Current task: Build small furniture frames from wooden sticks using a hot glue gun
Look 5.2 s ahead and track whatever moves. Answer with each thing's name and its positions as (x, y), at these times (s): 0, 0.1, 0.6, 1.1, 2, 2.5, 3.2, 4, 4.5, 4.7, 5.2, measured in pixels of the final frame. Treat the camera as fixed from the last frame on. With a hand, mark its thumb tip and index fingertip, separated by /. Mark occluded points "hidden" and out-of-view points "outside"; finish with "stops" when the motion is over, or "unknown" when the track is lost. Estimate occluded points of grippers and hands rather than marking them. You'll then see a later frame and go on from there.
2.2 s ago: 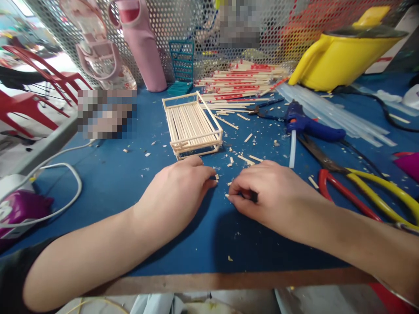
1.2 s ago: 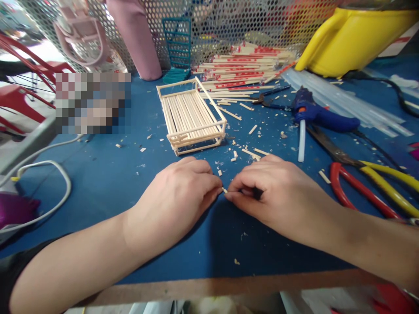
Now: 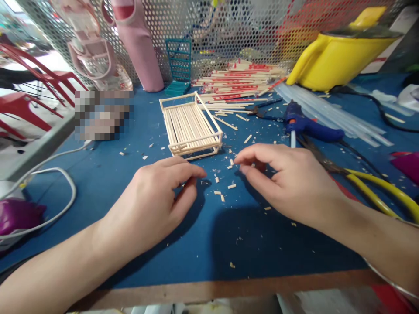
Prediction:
tiny wooden stick piece: (217, 180) (217, 180) hidden hidden (219, 188) (221, 189) stops
tiny wooden stick piece: (232, 186) (232, 186) hidden hidden hidden hidden (227, 194) stops
left hand: (197, 182)/(209, 178) (199, 184)/(211, 182) (205, 187)/(212, 184) (206, 186)/(211, 183) (212, 195)/(216, 195) (214, 193)/(218, 196) (215, 194)/(219, 192) (219, 201)/(212, 195) (219, 199)/(216, 201) stops
right hand: (246, 165)/(233, 164) (239, 172)/(225, 174) (230, 180)/(215, 190) (234, 181)/(215, 190) (222, 183)/(222, 189) (225, 183)/(222, 190) (232, 189)/(235, 196) (233, 183)/(225, 188) (235, 191)/(235, 197) stops

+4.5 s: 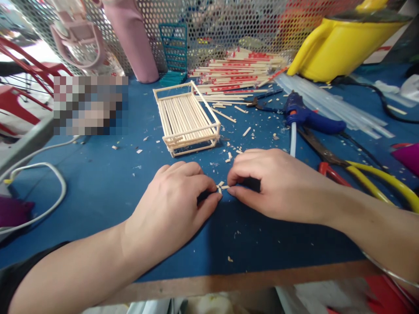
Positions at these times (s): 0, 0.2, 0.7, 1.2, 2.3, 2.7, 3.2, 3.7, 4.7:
left hand: (217, 193)/(214, 195) (218, 192)/(216, 194) (218, 194)/(214, 193) (217, 192)/(217, 195) (219, 191)/(212, 195) (218, 190)/(210, 196) (212, 190)/(212, 191) (194, 178)/(194, 184) (177, 151)/(184, 112)
right hand: (234, 185)/(233, 191) (233, 184)/(234, 192) (232, 186)/(233, 192) (230, 186)/(235, 193) (229, 187)/(234, 193) (230, 187)/(234, 193) (233, 189)/(233, 191) (243, 154)/(235, 161) (214, 152)/(212, 162)

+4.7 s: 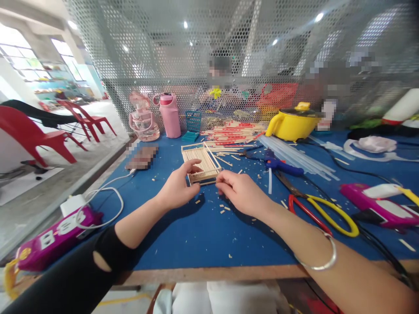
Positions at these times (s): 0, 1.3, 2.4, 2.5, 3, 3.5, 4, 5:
left hand: (198, 183)/(202, 162) (202, 179)/(210, 167) (207, 174)/(206, 156) (208, 173)/(207, 156) (210, 171)/(206, 160) (209, 173)/(207, 159) (208, 172)/(206, 157) (222, 177)/(224, 183)
right hand: (219, 184)/(218, 190) (217, 182)/(215, 184) (211, 173)/(211, 175) (210, 173)/(211, 175) (211, 173)/(212, 175) (228, 166)/(223, 163) (211, 174)/(209, 175) (220, 182)/(222, 188)

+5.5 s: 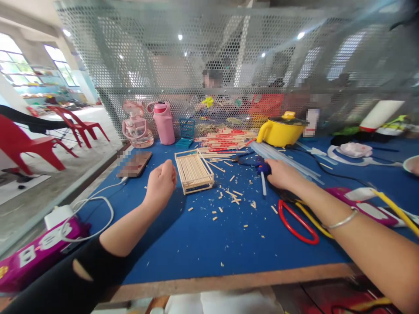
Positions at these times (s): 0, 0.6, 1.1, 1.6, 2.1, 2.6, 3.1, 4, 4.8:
blue hot glue gun: (264, 167) (267, 151) (244, 163) (231, 189) (233, 190) (237, 192) (235, 191) (268, 171) (254, 171)
left hand: (174, 164)/(172, 174) (191, 189)/(179, 185) (184, 162)/(166, 168) (184, 165)/(162, 172) (185, 164)/(163, 171) (184, 164)/(162, 171) (185, 164)/(163, 171) (190, 170)/(171, 173) (190, 177)/(182, 168)
right hand: (269, 173)/(264, 162) (269, 159)/(272, 151) (245, 173)/(241, 155) (242, 197)/(227, 175) (241, 197)/(228, 176) (239, 198)/(229, 176) (238, 198)/(228, 176) (279, 164)/(274, 160) (171, 163)/(177, 172)

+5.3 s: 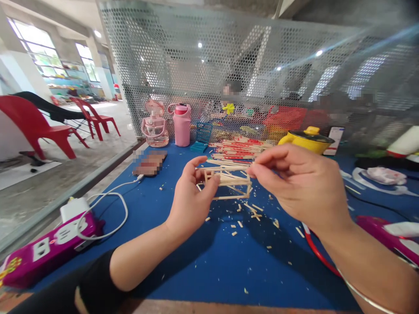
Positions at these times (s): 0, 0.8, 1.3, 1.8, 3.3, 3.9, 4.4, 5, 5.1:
wooden stick bed frame: (226, 182) (235, 188) (235, 191) (237, 189) (233, 191) stops
left hand: (219, 175)/(208, 159) (227, 178)/(227, 181) (228, 179)/(224, 170) (232, 180)/(223, 175) (228, 182)/(222, 176) (233, 185)/(225, 182) (234, 187)/(228, 181) (238, 188)/(224, 169) (237, 188)/(223, 169)
right hand: (252, 165)/(255, 164) (258, 186)/(252, 183) (263, 189)/(259, 182) (251, 188)/(252, 190) (243, 187)/(243, 191) (240, 188)/(241, 194) stops

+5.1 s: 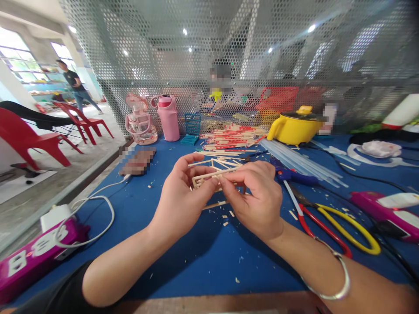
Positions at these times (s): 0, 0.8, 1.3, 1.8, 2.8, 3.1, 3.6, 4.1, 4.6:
right hand: (222, 177)/(224, 183) (223, 178)/(226, 184) (222, 177)/(226, 184) (232, 180)/(228, 164) (226, 186)/(223, 167) (228, 182)/(227, 174) (224, 177)/(225, 179) stops

